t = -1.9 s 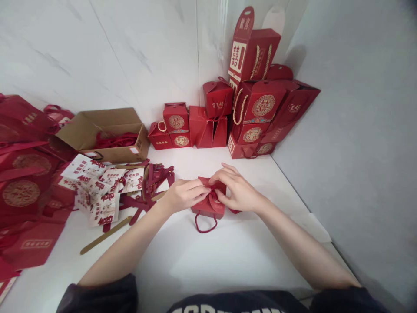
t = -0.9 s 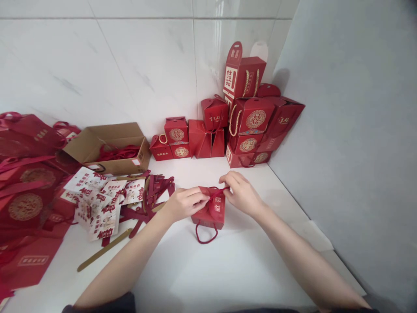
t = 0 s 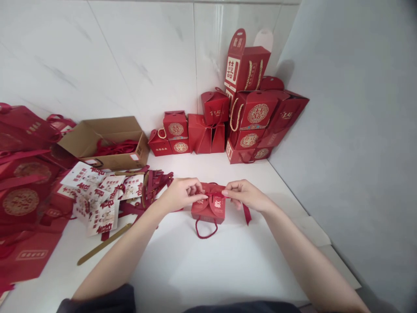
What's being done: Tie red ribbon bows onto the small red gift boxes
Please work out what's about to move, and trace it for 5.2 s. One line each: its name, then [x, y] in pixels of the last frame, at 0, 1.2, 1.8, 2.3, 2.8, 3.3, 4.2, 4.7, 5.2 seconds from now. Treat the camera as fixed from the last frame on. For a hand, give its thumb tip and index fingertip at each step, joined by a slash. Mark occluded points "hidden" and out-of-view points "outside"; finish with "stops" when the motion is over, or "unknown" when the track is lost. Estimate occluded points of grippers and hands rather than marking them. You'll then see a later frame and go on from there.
red satin ribbon: [216, 193] [209, 200] [210, 199] [209, 198] [206, 197] [206, 197] [205, 197] [209, 198] [209, 199]
left hand: [206, 198]/[200, 195] [190, 211]/[190, 211] [211, 201]/[212, 198] [212, 206]/[211, 196] [210, 198]/[211, 201] [209, 197]/[201, 195] [208, 201]/[208, 195] [205, 199]/[208, 198] [204, 198]/[206, 198]
right hand: [222, 192]/[226, 199] [224, 194]/[230, 200] [226, 195]/[230, 201] [219, 198]/[210, 197] [213, 199]/[208, 191] [216, 189]/[215, 191] [212, 200]/[213, 199] [214, 196]/[213, 197] [211, 196]/[207, 198]

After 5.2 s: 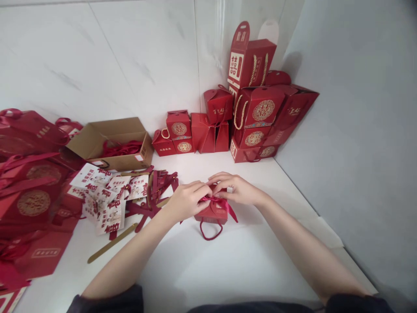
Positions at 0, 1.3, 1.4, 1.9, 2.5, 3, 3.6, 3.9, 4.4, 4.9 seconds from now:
small red gift box with cord handles: [212, 210] [211, 207] [211, 206] [211, 205] [213, 202] [214, 199] stops
left hand: [209, 198]/[210, 198] [209, 197]/[211, 199] [209, 198]/[212, 200] [206, 197]/[201, 196] [207, 198]/[206, 201] [200, 193]/[200, 194] [201, 201]/[203, 200] [200, 200]/[207, 200] [191, 196]/[203, 200] [200, 194]/[209, 193]
right hand: [216, 196]/[212, 198] [218, 202]/[217, 198] [219, 197]/[223, 197] [217, 197]/[220, 199] [223, 193]/[227, 195] [230, 191]/[234, 194] [223, 192]/[224, 191] [223, 191]/[217, 189] [230, 208]/[224, 208] [219, 222]/[219, 203]

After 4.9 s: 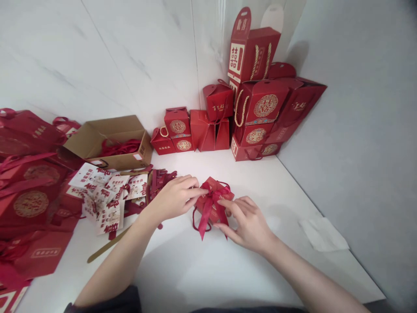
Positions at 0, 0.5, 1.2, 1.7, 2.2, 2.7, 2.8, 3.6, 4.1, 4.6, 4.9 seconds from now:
small red gift box with cord handles: [212, 200] [210, 202] [206, 203] [212, 203] [215, 204] [215, 206] [215, 207] [214, 205] [214, 209] [212, 213] [214, 212]
red satin ribbon: [211, 197] [209, 198] [208, 198] [214, 198] [216, 199] [213, 201] [213, 202] [215, 202] [219, 204] [210, 209] [209, 211]
left hand: [198, 194]/[208, 194] [200, 194]/[195, 195] [206, 191]/[190, 199] [209, 193]/[191, 197] [216, 201]/[197, 201] [217, 211]/[197, 203] [218, 212]/[197, 203] [216, 211]/[198, 205] [217, 203]/[194, 201] [208, 203]/[194, 208] [210, 203]/[194, 207]
right hand: [218, 224]/[219, 205] [236, 205]/[230, 204] [229, 205]/[216, 202] [231, 194]/[237, 207] [247, 203]/[248, 210] [218, 195]/[220, 194] [220, 197]/[223, 198] [225, 196]/[230, 200] [221, 186]/[222, 198] [219, 206]/[213, 203] [215, 206]/[214, 207]

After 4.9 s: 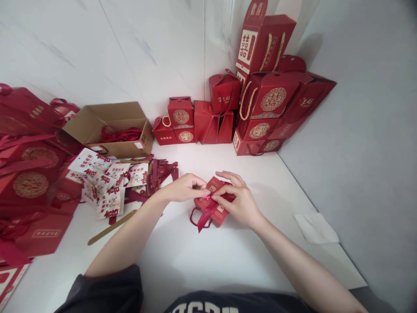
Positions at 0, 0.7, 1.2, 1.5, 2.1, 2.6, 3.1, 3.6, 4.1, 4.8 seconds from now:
red satin ribbon: [210, 200] [216, 197] [214, 199] [214, 198] [213, 198] [218, 198] [218, 198] [218, 195] [213, 195] [214, 192]
left hand: [211, 193]/[195, 196] [207, 194]/[194, 199] [207, 193]/[193, 196] [207, 195]/[192, 191] [208, 196]/[197, 204] [215, 198]/[192, 196] [216, 197]/[192, 194] [215, 200]/[196, 199] [213, 207]/[192, 196] [219, 201]/[200, 194]
right hand: [215, 196]/[214, 197] [241, 182]/[244, 196] [235, 206]/[243, 214] [237, 206]/[246, 214] [234, 216]/[230, 210] [209, 240]/[201, 226] [218, 236]/[211, 235] [235, 278]/[229, 277] [215, 184]/[218, 190] [222, 182]/[224, 192]

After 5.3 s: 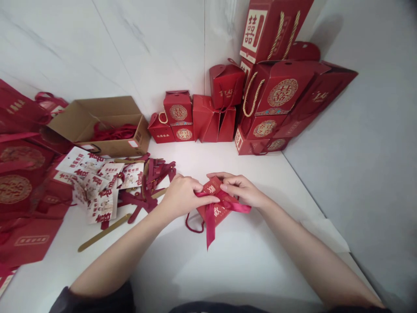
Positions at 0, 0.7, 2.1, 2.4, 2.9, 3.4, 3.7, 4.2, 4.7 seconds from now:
small red gift box with cord handles: [214, 203] [212, 204] [192, 239] [197, 237] [202, 223] [204, 220] [203, 220] [204, 218] [184, 227]
red satin ribbon: [218, 199] [216, 199] [193, 233] [200, 225] [204, 220] [205, 216] [204, 215] [208, 214] [181, 256]
left hand: [217, 199]/[191, 198] [207, 194]/[187, 200] [185, 230]/[183, 193] [188, 235]/[187, 217] [194, 220]/[181, 219] [193, 220]/[178, 216] [188, 201]/[186, 198] [210, 211]/[206, 196] [199, 239]/[176, 195]
right hand: [222, 186]/[227, 198] [240, 197]/[245, 213] [211, 243]/[210, 237] [212, 216]/[222, 217] [220, 216]/[227, 220] [222, 212]/[231, 215] [230, 193]/[231, 203] [225, 238]/[232, 257] [215, 293]/[194, 276]

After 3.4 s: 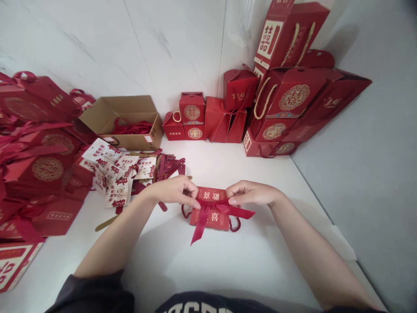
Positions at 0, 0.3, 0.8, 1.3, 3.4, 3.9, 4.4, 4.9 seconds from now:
small red gift box with cord handles: [211, 210] [211, 209] [211, 208] [193, 213] outside stops
red satin ribbon: [212, 206] [211, 205] [215, 205] [190, 238] outside stops
red satin ribbon: hidden hidden hidden hidden hidden [119, 105] [130, 100] [221, 172]
left hand: [201, 208]/[188, 205] [198, 190]/[195, 189] [217, 202]/[213, 189] [206, 225]/[187, 185] unknown
right hand: [229, 204]/[237, 208] [237, 186]/[237, 198] [230, 228]/[235, 247] [218, 276]/[199, 260] [211, 243]/[204, 246] [210, 242]/[203, 245] [208, 227]/[202, 230] [231, 154]/[223, 154]

